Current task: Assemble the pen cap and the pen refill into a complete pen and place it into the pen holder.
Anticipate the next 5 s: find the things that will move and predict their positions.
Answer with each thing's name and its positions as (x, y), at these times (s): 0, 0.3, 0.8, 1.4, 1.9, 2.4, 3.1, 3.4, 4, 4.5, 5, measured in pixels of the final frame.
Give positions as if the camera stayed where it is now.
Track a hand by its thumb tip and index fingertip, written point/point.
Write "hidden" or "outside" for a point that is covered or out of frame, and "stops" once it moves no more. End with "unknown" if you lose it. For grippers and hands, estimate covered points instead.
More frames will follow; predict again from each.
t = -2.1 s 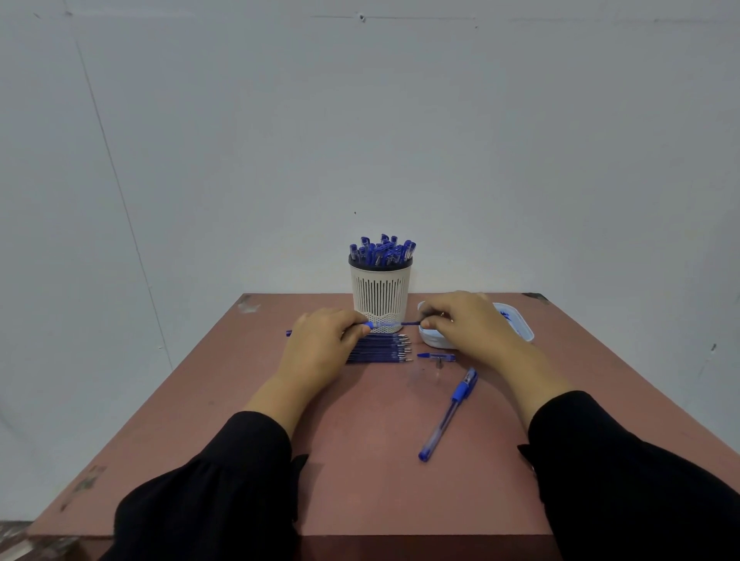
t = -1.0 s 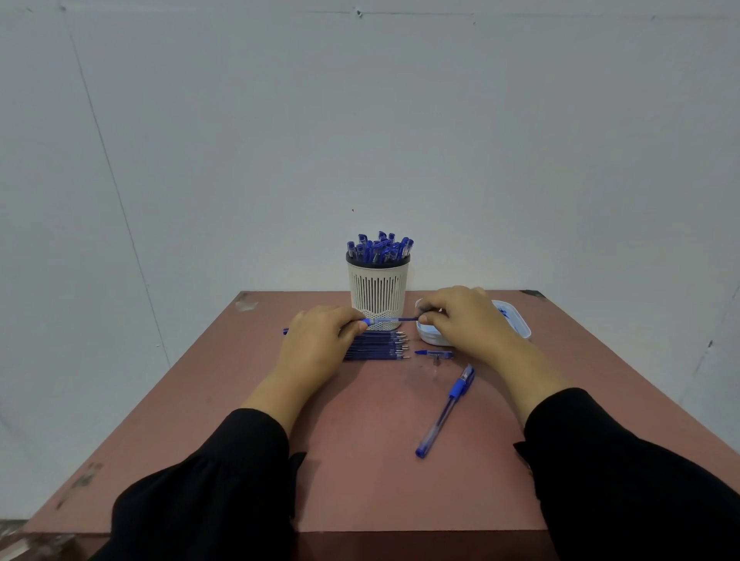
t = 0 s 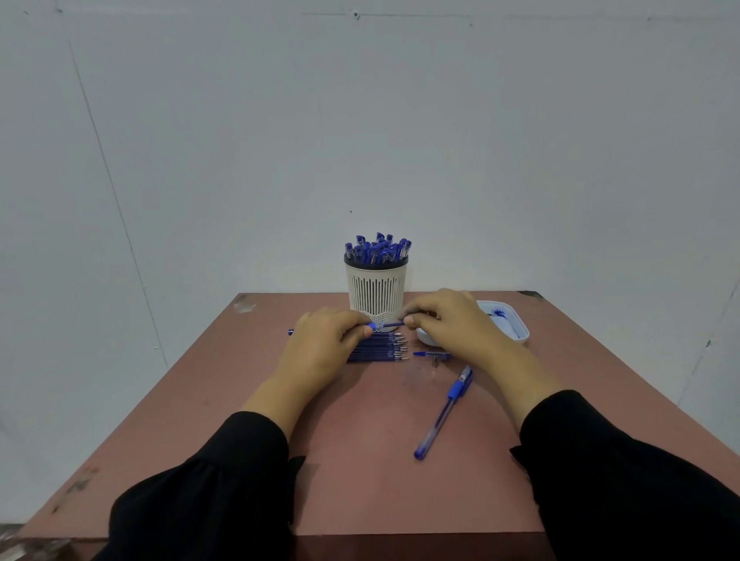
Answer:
silver pen tip cone: (435, 362) (435, 362) (435, 362) (429, 351) (396, 320) (390, 320) (391, 319) (392, 323) stops
right hand: (406, 313)/(395, 316) (402, 329)/(391, 295) (391, 327)/(386, 328) (426, 347)/(428, 347) (395, 319)/(391, 314) (390, 325)/(390, 316) (388, 314)/(393, 330) (390, 322)/(392, 322) (393, 320)/(395, 318) (426, 335)/(424, 339) (423, 354)/(420, 347)

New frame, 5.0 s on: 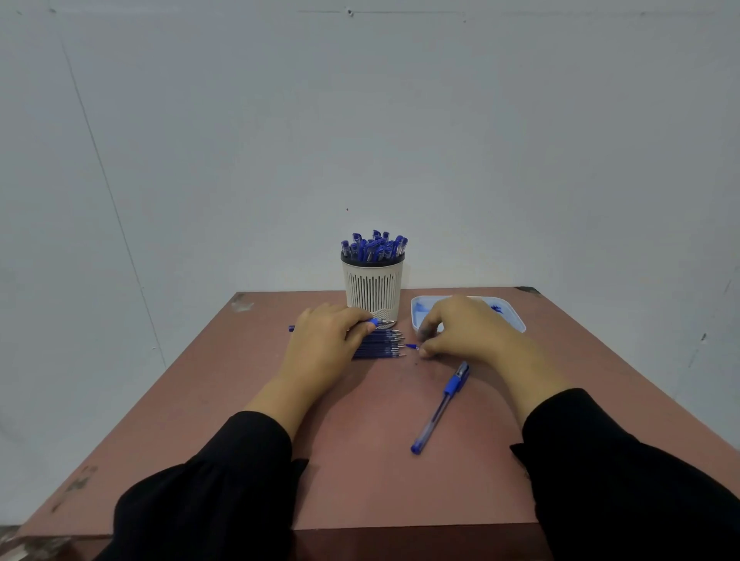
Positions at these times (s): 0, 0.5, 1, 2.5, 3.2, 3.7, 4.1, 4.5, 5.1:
blue gel pen: (341, 324) (341, 325) (342, 324) (411, 252) (376, 239) hidden hidden hidden hidden
blue gel pen: (441, 408) (441, 408) (441, 408) (441, 408) (441, 408) (441, 408) (439, 408) (376, 339) (351, 333)
blue pen cap: (422, 348) (422, 347) (409, 323) (450, 231) (376, 225) hidden hidden hidden hidden
blue pen cap: (461, 372) (461, 372) (461, 372) (461, 372) (461, 372) (461, 372) (462, 373) (415, 327) (423, 335)
left hand: (369, 319)/(370, 319) (370, 320)/(371, 320) (369, 320)/(370, 320) (339, 287)/(337, 278) (386, 284)/(339, 248) (373, 290)/(361, 290) (466, 395)/(434, 389) (389, 339)/(377, 336) (393, 327)/(384, 331)
right hand: (420, 350)/(417, 344) (425, 339)/(426, 342) (407, 324)/(410, 323) (448, 233)/(462, 222) (370, 216)/(378, 234) (443, 246)/(436, 263) (428, 304)/(439, 320) (416, 304)/(412, 319) (404, 333)/(394, 330)

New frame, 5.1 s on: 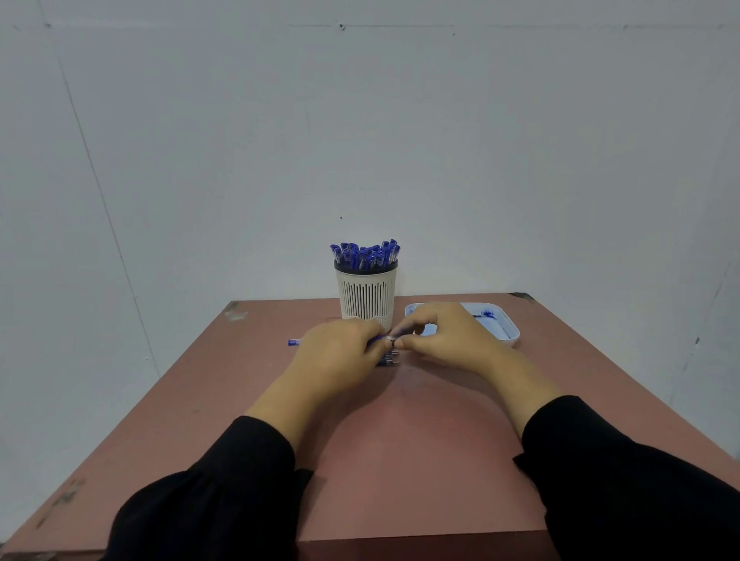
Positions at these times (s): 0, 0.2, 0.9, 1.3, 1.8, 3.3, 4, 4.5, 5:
blue gel pen: (345, 341) (345, 340) (320, 332) (347, 336) (347, 334) (334, 331) (342, 334) (287, 313) (283, 312)
blue pen cap: (416, 342) (419, 345) (428, 354) stops
blue ink refill: hidden hidden hidden hidden hidden (381, 325) (391, 333) (397, 320) (357, 338)
silver pen tip cone: hidden hidden hidden (396, 334) (395, 333) (414, 353) (419, 363) stops
left hand: (386, 334)/(378, 339) (390, 332)/(381, 335) (361, 314)/(362, 311) (374, 337)/(386, 328) (381, 331)/(384, 332) (363, 321)/(360, 326) (367, 332)/(377, 331) (314, 307)/(323, 304) (309, 303)/(318, 300)
right hand: (397, 340)/(388, 337) (396, 340)/(388, 337) (435, 360)/(426, 344) (413, 338)/(414, 343) (391, 328)/(395, 336) (416, 350)/(409, 348) (398, 328)/(391, 323) (438, 313)/(431, 320) (383, 325)/(380, 325)

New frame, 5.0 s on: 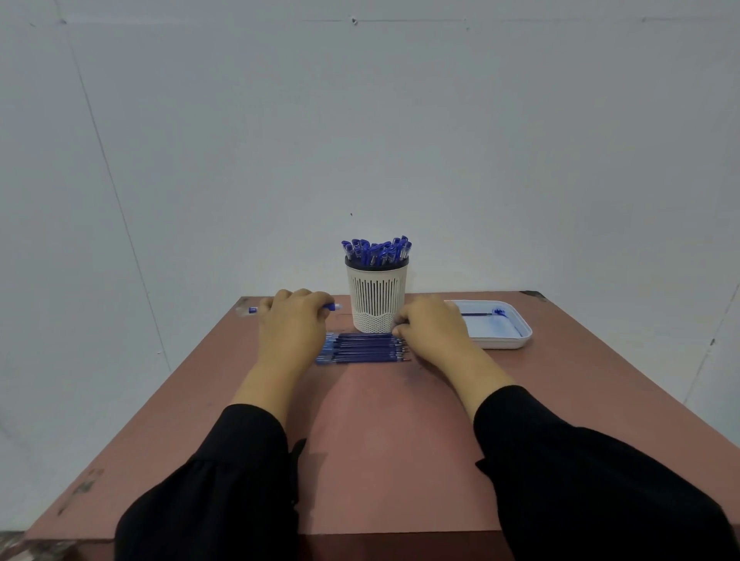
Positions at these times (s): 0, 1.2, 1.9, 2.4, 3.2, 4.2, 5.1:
blue gel pen: (294, 308) (340, 314) (340, 317) (338, 319) (337, 318) (337, 320) (345, 320)
blue ink refill: (472, 315) (448, 312) (453, 305) (416, 310) (416, 311) (405, 312) (397, 315)
silver pen tip cone: (431, 360) (431, 360) (431, 360) (431, 360) (431, 360) (431, 360) (413, 310)
left hand: (321, 299)/(329, 296) (367, 309)/(375, 304) (368, 309)/(374, 302) (367, 308)/(365, 312) (366, 307)/(364, 312) (367, 310)/(367, 315) (373, 311)/(373, 313)
right hand: (393, 322)/(390, 322) (469, 308)/(450, 303) (463, 294)/(454, 300) (425, 297)/(416, 302) (426, 300)/(415, 306) (427, 307)/(424, 308) (415, 310)/(411, 302)

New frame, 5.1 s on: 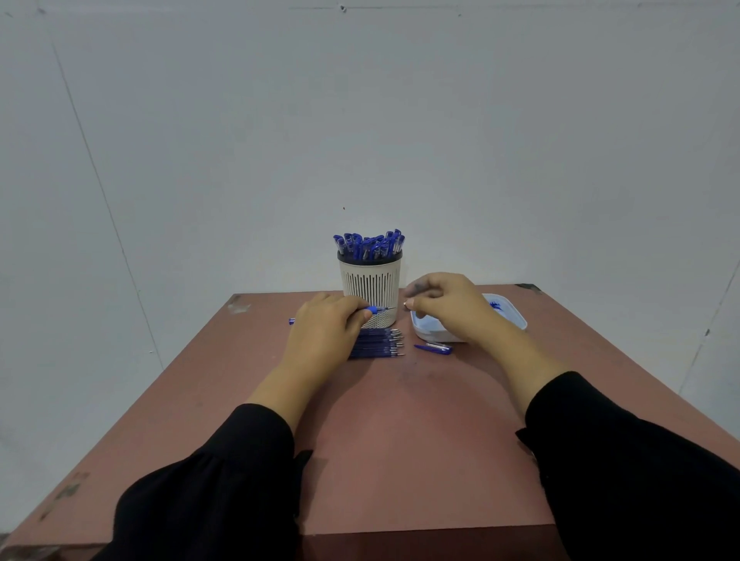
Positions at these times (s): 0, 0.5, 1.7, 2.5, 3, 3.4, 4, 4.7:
blue gel pen: (338, 316) (344, 313) (341, 313) (345, 315) (352, 311) (351, 285) (381, 216) hidden
blue pen cap: (434, 348) (434, 348) (434, 348) (410, 306) (396, 307) (390, 276) (395, 184) hidden
silver pen tip cone: (407, 304) (392, 308) (387, 307) (391, 312) hidden hidden hidden hidden
left hand: (365, 306)/(366, 308) (375, 307)/(376, 308) (369, 305)/(368, 306) (373, 307)/(373, 309) (377, 304)/(377, 307) (373, 283)/(374, 280) (388, 270)/(344, 248) (392, 275)/(352, 249)
right hand: (408, 304)/(404, 297) (389, 295)/(392, 323) (407, 301)/(414, 319) (414, 310)/(411, 312) (398, 312)/(396, 310) (393, 275)/(394, 271) (391, 186)/(393, 173) (393, 217)/(387, 221)

